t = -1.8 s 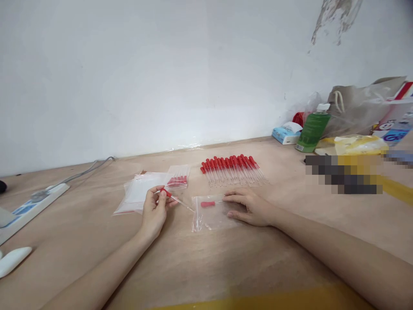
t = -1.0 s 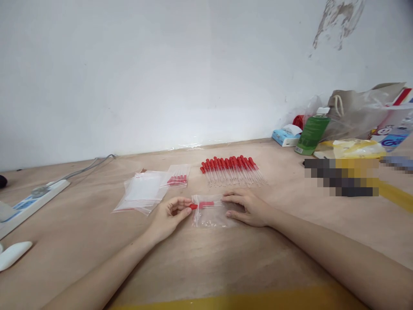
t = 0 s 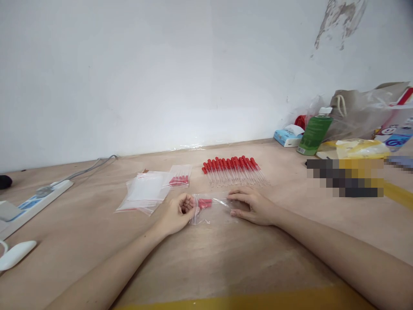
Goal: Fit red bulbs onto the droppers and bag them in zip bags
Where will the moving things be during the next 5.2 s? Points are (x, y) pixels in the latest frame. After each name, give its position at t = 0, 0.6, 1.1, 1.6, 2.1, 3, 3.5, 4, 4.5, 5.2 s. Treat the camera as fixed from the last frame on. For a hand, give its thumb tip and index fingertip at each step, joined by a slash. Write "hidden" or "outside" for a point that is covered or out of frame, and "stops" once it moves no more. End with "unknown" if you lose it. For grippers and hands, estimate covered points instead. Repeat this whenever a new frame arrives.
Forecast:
dropper with red bulb: hidden (207, 174) (192, 170) (168, 194) (197, 213) (216, 216) (217, 212) stops
dropper with red bulb: hidden hidden hidden hidden hidden hidden (206, 176) (209, 176) (185, 179) (182, 209)
left hand: (200, 208)/(197, 208) (203, 164)/(203, 166) (199, 156)/(196, 157) (161, 190)/(157, 187) (188, 216)/(184, 213) (201, 224)/(204, 226) (198, 219)/(208, 212) (207, 165)/(204, 169) (179, 166)/(177, 165) (176, 203)/(172, 200)

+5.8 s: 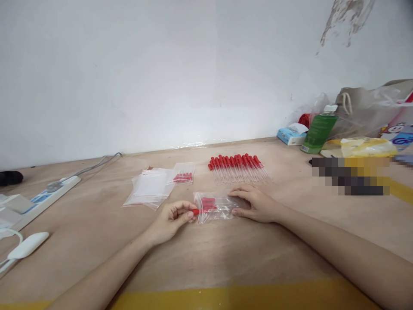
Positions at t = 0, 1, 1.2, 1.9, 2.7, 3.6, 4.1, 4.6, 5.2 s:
clear zip bag: (216, 208) (213, 206) (214, 204) (215, 203) (214, 203) (213, 202) (215, 203) (214, 208) (208, 211)
dropper with red bulb: hidden hidden (214, 172) (214, 166) (177, 197) (191, 204) (209, 205) (214, 208) hidden
left hand: (195, 213)/(197, 211) (193, 207)/(193, 202) (201, 183)/(201, 181) (210, 150)/(210, 151) (166, 191)/(164, 187) (180, 204)/(177, 200) (197, 210)/(196, 205) (197, 211)/(197, 210) (191, 208)/(184, 210)
right hand: (235, 213)/(228, 196) (237, 216)/(228, 197) (237, 214)/(229, 197) (236, 213)/(228, 197) (236, 214)/(228, 197) (236, 214)/(228, 197) (237, 214)/(229, 197) (237, 217)/(228, 199) (238, 224)/(227, 201)

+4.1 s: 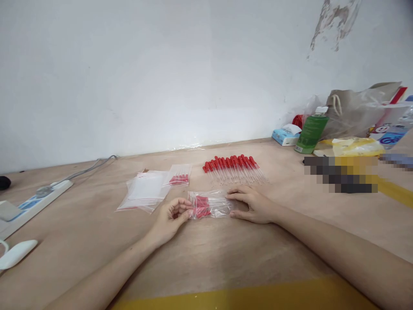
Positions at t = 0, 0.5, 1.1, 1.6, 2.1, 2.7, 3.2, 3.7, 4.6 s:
clear zip bag: (210, 205) (210, 210) (203, 213) (190, 225) (180, 173) stops
clear zip bag: hidden hidden hidden (145, 187) (145, 187) (148, 188) (179, 198) (206, 213) (210, 209)
left hand: (192, 212)/(192, 207) (193, 214)/(194, 212) (187, 211)/(180, 213) (183, 225)/(175, 223) (185, 166)/(176, 163) (152, 197)/(154, 194) (178, 206)/(183, 205) (195, 225)/(208, 213) (204, 216)/(210, 208)
right hand: (233, 216)/(225, 199) (233, 219)/(225, 200) (234, 226)/(223, 202) (233, 220)/(222, 198) (233, 220)/(222, 199) (233, 220)/(222, 200) (232, 220)/(222, 200) (232, 219)/(223, 199) (233, 216)/(223, 211)

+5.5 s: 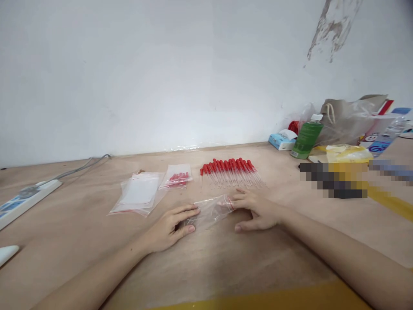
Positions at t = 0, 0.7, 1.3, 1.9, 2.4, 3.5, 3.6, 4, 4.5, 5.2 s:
dropper with red bulb: hidden (217, 169) (247, 182) (220, 208) (211, 207) stops
dropper with red bulb: hidden hidden hidden hidden hidden (249, 176) (252, 186) (226, 204) (212, 210) (212, 210)
left hand: (194, 227)/(203, 211) (195, 230)/(203, 211) (194, 228)/(201, 212) (193, 229)/(198, 202) (194, 229)/(200, 212) (194, 230)/(195, 215) (194, 230)/(197, 212) (194, 231)/(197, 206) (194, 231)/(199, 211) (194, 231)/(199, 212)
right hand: (239, 234)/(219, 206) (210, 161)/(215, 162) (254, 164)/(255, 166) (236, 207)/(237, 204) (237, 187)/(235, 188) (254, 158)/(259, 158) (257, 169)/(263, 170) (238, 203)/(242, 200) (239, 190)/(239, 194) (239, 154)/(241, 154)

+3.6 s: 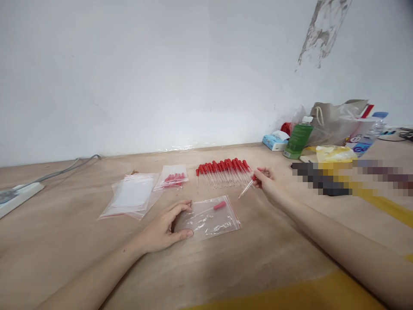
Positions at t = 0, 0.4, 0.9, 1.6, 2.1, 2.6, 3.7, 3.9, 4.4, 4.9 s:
dropper with red bulb: (248, 186) (224, 205) (210, 212) stops
dropper with red bulb: hidden hidden hidden (236, 168) (238, 202) (222, 213) (213, 213) stops
dropper with red bulb: hidden hidden hidden hidden hidden hidden (229, 169) (233, 169) (246, 196) (229, 213)
left hand: (191, 233)/(193, 214) (191, 233)/(193, 208) (191, 234)/(196, 213) (191, 234)/(196, 213) (191, 232)/(196, 212) (191, 232)/(197, 210) (191, 231)/(203, 221) (190, 230)/(202, 220) (191, 230)/(203, 219) (193, 229)/(203, 212)
right hand: (252, 169)/(258, 170) (235, 203)/(238, 200) (236, 191)/(235, 194) (234, 154)/(236, 154) (246, 187)/(249, 190) (235, 212)/(231, 208) (226, 159)/(225, 160) (236, 150)/(234, 151) (257, 183)/(260, 184) (240, 211)/(243, 209)

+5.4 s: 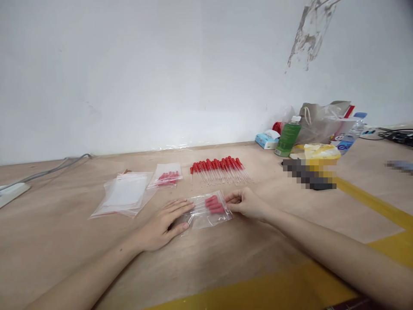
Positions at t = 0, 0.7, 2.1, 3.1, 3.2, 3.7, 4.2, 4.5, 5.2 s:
dropper with red bulb: hidden hidden (245, 189) (231, 204) (229, 205) (218, 209) (213, 209) (214, 211) (209, 213)
right hand: (224, 210)/(223, 206) (224, 201)/(225, 206) (247, 182)/(253, 179) (240, 202)/(244, 198) (238, 205)/(240, 200) (225, 207)/(228, 207) (230, 202)/(232, 204) stops

